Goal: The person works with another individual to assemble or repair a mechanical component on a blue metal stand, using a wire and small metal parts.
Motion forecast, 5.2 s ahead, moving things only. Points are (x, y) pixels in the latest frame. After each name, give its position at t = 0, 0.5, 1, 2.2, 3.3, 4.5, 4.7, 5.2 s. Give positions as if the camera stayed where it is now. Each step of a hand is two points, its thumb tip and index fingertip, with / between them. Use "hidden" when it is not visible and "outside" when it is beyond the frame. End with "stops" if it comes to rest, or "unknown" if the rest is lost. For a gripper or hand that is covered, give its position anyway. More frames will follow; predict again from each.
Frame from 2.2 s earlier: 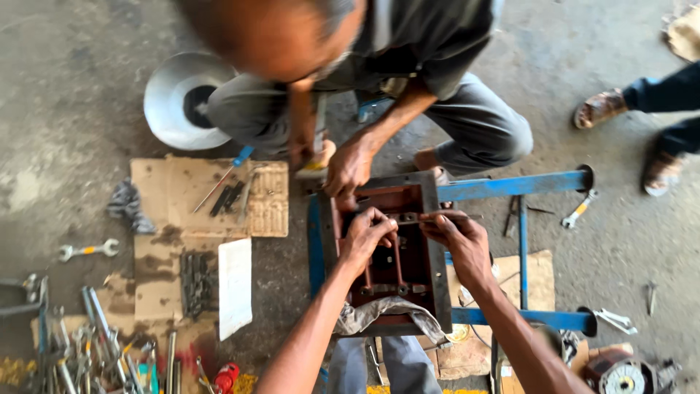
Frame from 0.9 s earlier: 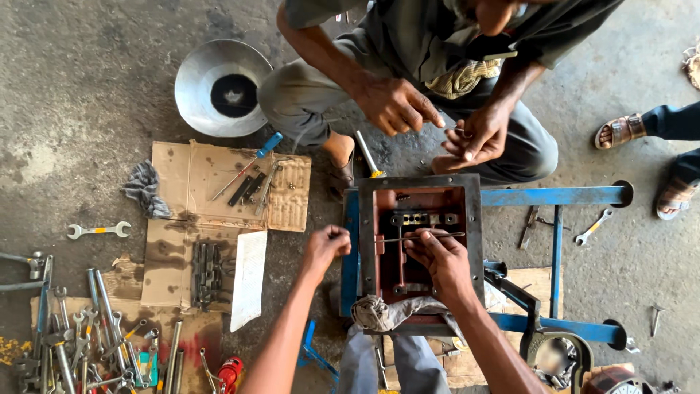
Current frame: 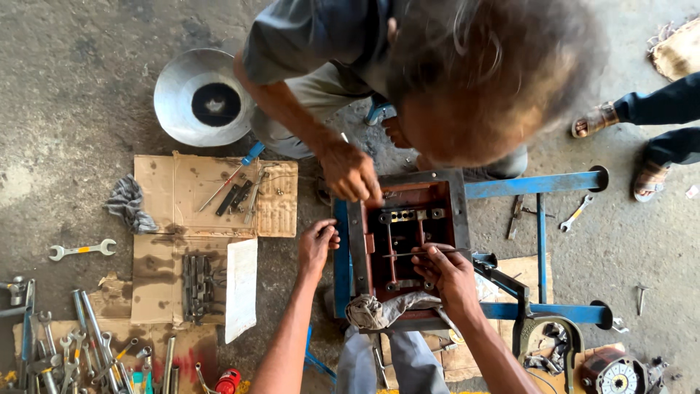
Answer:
thin metal rod: (423, 253) (425, 260) (424, 271) (387, 296) (383, 295) (370, 252) (365, 250) (393, 232)
left hand: (331, 227)/(335, 220) (329, 223)/(330, 211) (332, 225)/(339, 218) (385, 273)/(414, 286) (384, 275)/(408, 283) (376, 236)/(401, 251) (373, 239)/(394, 259) (399, 215)/(415, 239)
right hand: (435, 249)/(426, 246) (436, 258)/(427, 254) (436, 272)/(429, 266) (449, 207)/(446, 196) (440, 206)/(440, 185) (430, 228)/(428, 217) (421, 235)/(424, 229) (438, 201)/(437, 195)

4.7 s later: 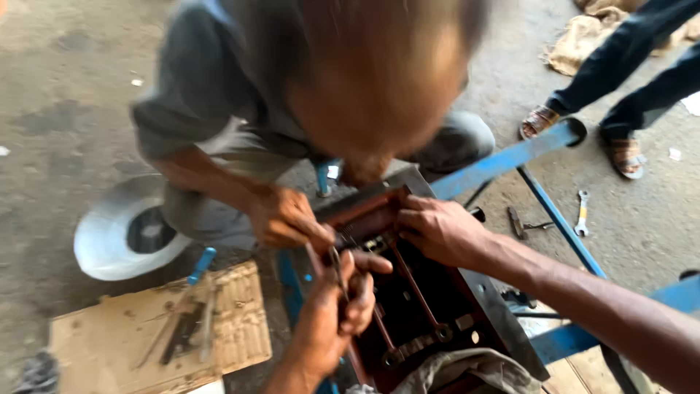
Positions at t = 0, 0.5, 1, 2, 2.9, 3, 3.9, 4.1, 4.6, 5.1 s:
thin metal rod: (340, 276) (361, 234) (371, 233) (375, 248) (427, 198) (419, 199) (408, 198) (407, 198) (406, 182) (416, 175)
left hand: (341, 254)/(383, 268) (355, 207)/(390, 226) (353, 204)/(391, 206) (365, 232)/(409, 226) (343, 225)/(363, 225) (344, 225)/(366, 225) (352, 229)/(366, 230) (353, 230)/(367, 230) (354, 222)/(366, 224) (358, 220)/(369, 221)
right hand: (403, 235)/(403, 227) (403, 199)/(399, 194) (425, 217)/(421, 203) (395, 283)/(399, 269) (416, 209)/(418, 202) (409, 207)/(411, 199) (399, 209)/(398, 198) (398, 208)/(399, 198) (397, 194)/(399, 185) (406, 191)/(407, 181)

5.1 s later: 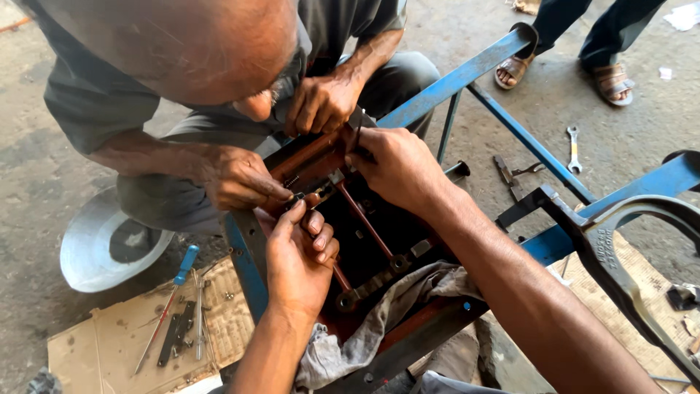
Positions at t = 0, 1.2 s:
thin metal rod: (355, 140) (341, 150)

